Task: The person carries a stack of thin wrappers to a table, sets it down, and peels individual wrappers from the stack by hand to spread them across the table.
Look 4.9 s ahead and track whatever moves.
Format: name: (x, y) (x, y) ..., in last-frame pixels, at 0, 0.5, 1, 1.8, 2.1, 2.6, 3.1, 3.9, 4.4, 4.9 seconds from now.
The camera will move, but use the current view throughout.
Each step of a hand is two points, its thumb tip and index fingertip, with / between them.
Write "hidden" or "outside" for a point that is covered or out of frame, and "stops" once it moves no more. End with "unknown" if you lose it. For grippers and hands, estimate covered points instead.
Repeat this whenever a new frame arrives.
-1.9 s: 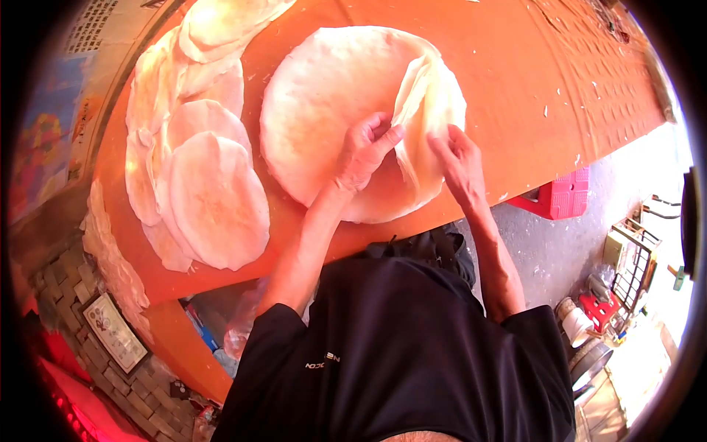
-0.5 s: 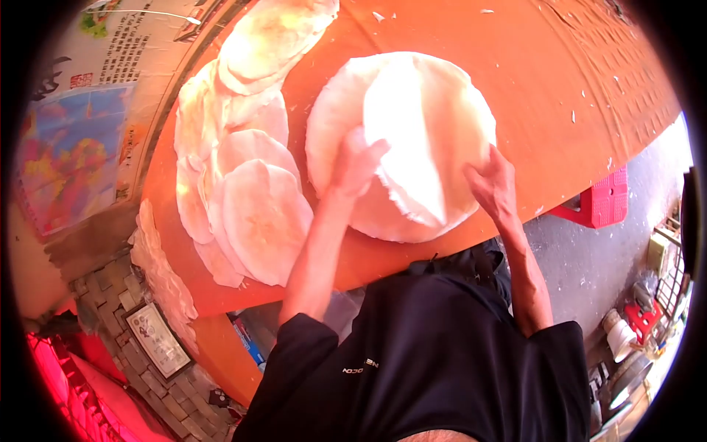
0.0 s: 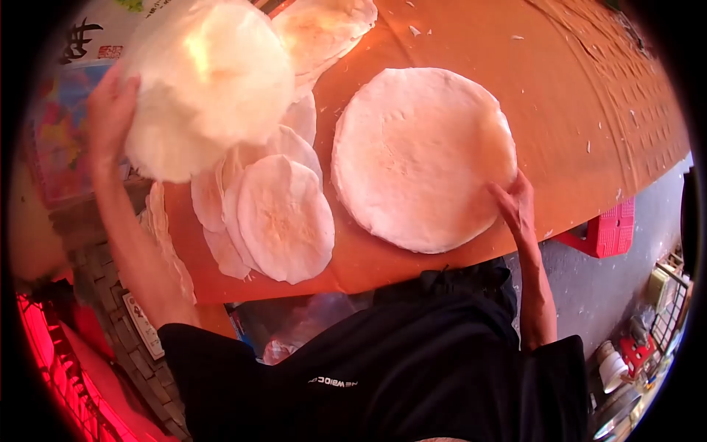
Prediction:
stack of thin round wrappers: (424, 160) (425, 158) (434, 155) (449, 164) (506, 166) (502, 164) (508, 172) (531, 163) (524, 162) (519, 162)
thin round wrapper: (208, 88) (308, 67) stops
thin round wrapper: hidden hidden (483, 159) (450, 160) (336, 150) (342, 176) (366, 177) stops
thin round wrapper: hidden hidden hidden hidden hidden hidden hidden (549, 167) (399, 143) (378, 43)
left hand: (138, 73)/(144, 59) (472, 167)/(465, 153) (477, 163)/(477, 152) (445, 170)/(451, 163) (248, 145)/(240, 118) (427, 235)/(424, 212) (555, 221)/(546, 192) (578, 185)/(571, 173) (403, 99)/(384, 65) (495, 104)/(480, 72)
right hand: (495, 184)/(497, 165) (460, 190)/(477, 176) (504, 155)/(522, 140) (517, 159)/(523, 136) (575, 172)/(574, 155) (576, 166)/(575, 157) (585, 158)/(568, 159) (572, 171)/(568, 159) stops

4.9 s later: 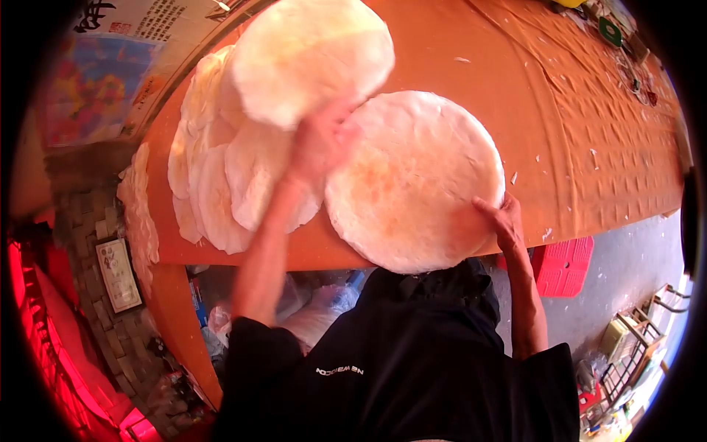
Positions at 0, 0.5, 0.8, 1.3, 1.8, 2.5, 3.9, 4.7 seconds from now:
stack of thin round wrappers: (415, 181) (418, 181) (416, 183) (416, 186) (410, 184) (413, 185) (435, 186) (298, 183)
thin round wrapper: (313, 61) (339, 79) (339, 79) (339, 79) (339, 79) (339, 79) (339, 79) hidden
thin round wrapper: hidden (457, 192) (459, 185) (436, 190) (186, 159) (243, 198) stops
thin round wrapper: hidden hidden hidden hidden hidden (466, 188) (292, 118) (210, 131)
left hand: (362, 127)/(355, 97) (450, 205)/(454, 186) (462, 204)/(451, 188) (424, 199)/(428, 181) (118, 194)/(112, 175) (476, 221)/(460, 187) (326, 207)/(326, 172) (297, 229)/(316, 218)
right hand: (477, 197)/(478, 191) (481, 193)/(472, 192) (473, 192)/(473, 185) (474, 200)/(476, 190) (474, 200)/(476, 191) (481, 184)/(464, 193) (501, 202)/(502, 189) (264, 207)/(259, 213)

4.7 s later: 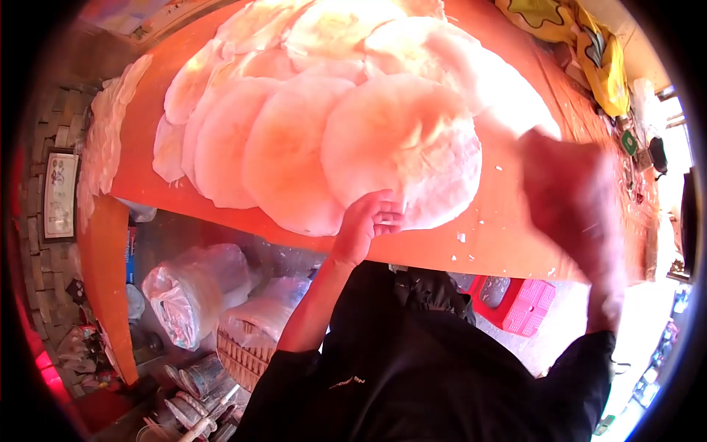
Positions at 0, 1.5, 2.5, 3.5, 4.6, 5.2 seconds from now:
stack of thin round wrappers: (401, 151) (366, 186) (371, 167) (342, 189) (342, 196) (323, 197)
thin round wrapper: (503, 94) (411, 56) (411, 56) hidden hidden hidden
thin round wrapper: hidden (380, 139) (450, 58) hidden hidden hidden
thin round wrapper: hidden hidden hidden (474, 96) (453, 100) (453, 100)
thin round wrapper: hidden hidden hidden hidden (346, 161) (448, 133)
left hand: (385, 200)/(394, 196) (320, 219)/(316, 200) (335, 214)/(334, 199) (299, 243)/(295, 224) (292, 244)/(282, 226) (278, 250)/(271, 230)
right hand: (535, 160)/(533, 163) (401, 117)/(411, 123) (358, 217)/(356, 201) (511, 87)/(530, 74) (341, 191)/(341, 188) (485, 148)/(507, 127)

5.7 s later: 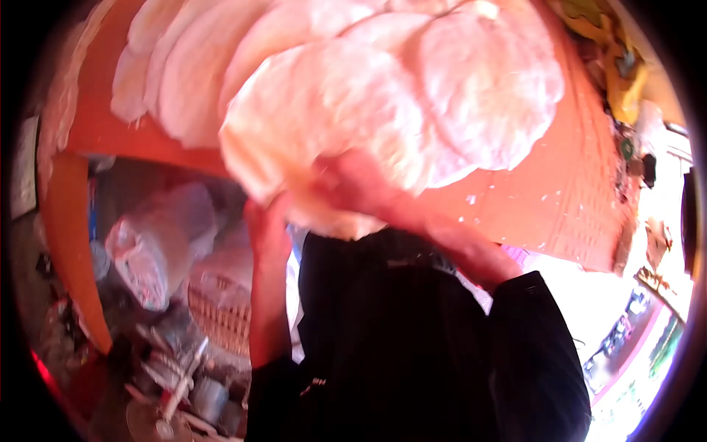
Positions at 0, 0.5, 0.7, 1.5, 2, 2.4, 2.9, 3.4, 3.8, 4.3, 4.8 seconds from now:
stack of thin round wrappers: (326, 133) (325, 149) (326, 146) (292, 174) (150, 220) (86, 191) (190, 110) (158, 106) (148, 105) (186, 113) (179, 130)
thin round wrapper: hidden (423, 29) outside outside outside outside outside outside outside hidden hidden
thin round wrapper: hidden hidden hidden (316, 135) (401, 86) (424, 126) (397, 109) stops
thin round wrapper: hidden hidden hidden hidden hidden hidden hidden hidden hidden (209, 92) (328, 101)
left hand: (288, 192)/(279, 171) (267, 215)/(257, 192) (268, 214)/(257, 191) (258, 205)/(250, 180) (98, 248)/(99, 229) (46, 212)/(43, 186) (151, 169)/(147, 154) (139, 149)/(153, 133) (133, 147)/(151, 133) (148, 160)/(155, 147) (126, 157)/(131, 144)
right hand: (320, 180)/(329, 176) outside outside (319, 166)/(304, 150) (510, 120)/(507, 94) (481, 182)/(482, 177) (402, 83)/(419, 65) (157, 153)/(163, 135) (146, 166)/(149, 140) (162, 143)/(167, 137) (386, 149)/(401, 152)

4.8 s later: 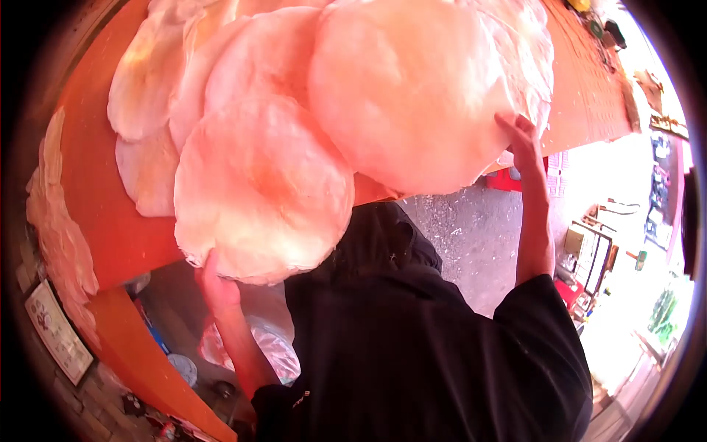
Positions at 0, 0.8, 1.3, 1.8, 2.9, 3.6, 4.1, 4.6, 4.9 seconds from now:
stack of thin round wrappers: (265, 188) (220, 208) (209, 212) (183, 239) (146, 262) (151, 250) (150, 267) (103, 265) (100, 243)
thin round wrapper: (409, 94) (426, 104) (426, 104) hidden hidden hidden hidden hidden hidden
thin round wrapper: hidden hidden hidden (275, 169) (218, 197) (218, 197) hidden hidden hidden
thin round wrapper: hidden hidden hidden hidden (170, 233) (186, 217) (227, 177) (240, 108) (240, 108)
left hand: (214, 250)/(207, 234) (215, 229)/(218, 218) (221, 243)/(220, 229) (151, 277)/(146, 260) (152, 267)/(147, 253) (165, 263)/(163, 249) (116, 307)/(109, 291) (113, 265)/(110, 248) (85, 273)/(81, 256)
right hand: (498, 116)/(499, 113) (228, 248)/(237, 240) (235, 240)/(240, 227) (376, 122)/(377, 121) (161, 242)/(174, 238) (184, 260)/(181, 247) (255, 137)/(253, 126) (130, 278)/(140, 255) (154, 224)/(156, 209)

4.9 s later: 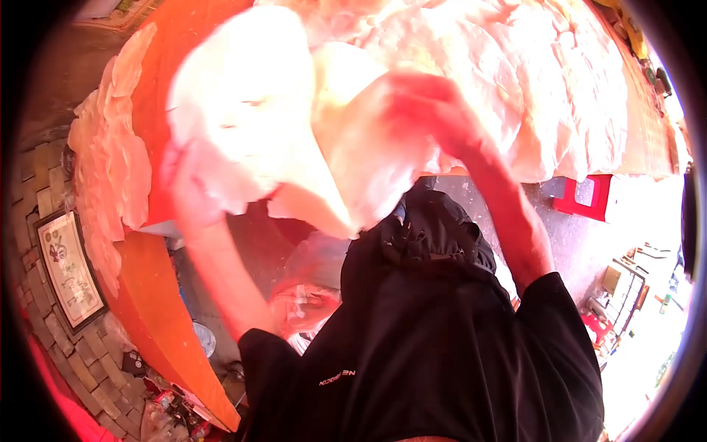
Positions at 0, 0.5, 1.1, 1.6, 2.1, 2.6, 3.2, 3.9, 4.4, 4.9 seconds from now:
stack of thin round wrappers: (243, 110) (151, 121) (325, 86) (363, 29) stops
thin round wrapper: (365, 138) (380, 88) outside hidden hidden hidden hidden hidden hidden hidden
thin round wrapper: (311, 13) (311, 13) (311, 13) (311, 13) outside (344, 4) (379, 20) (327, 30) outside outside
left hand: (189, 145)/(190, 124) (149, 80)/(147, 60) (374, 173)/(368, 149) (374, 156)/(367, 141) (361, 157)/(348, 134) unknown
right hand: (397, 98)/(388, 89) (440, 9)/outside unknown

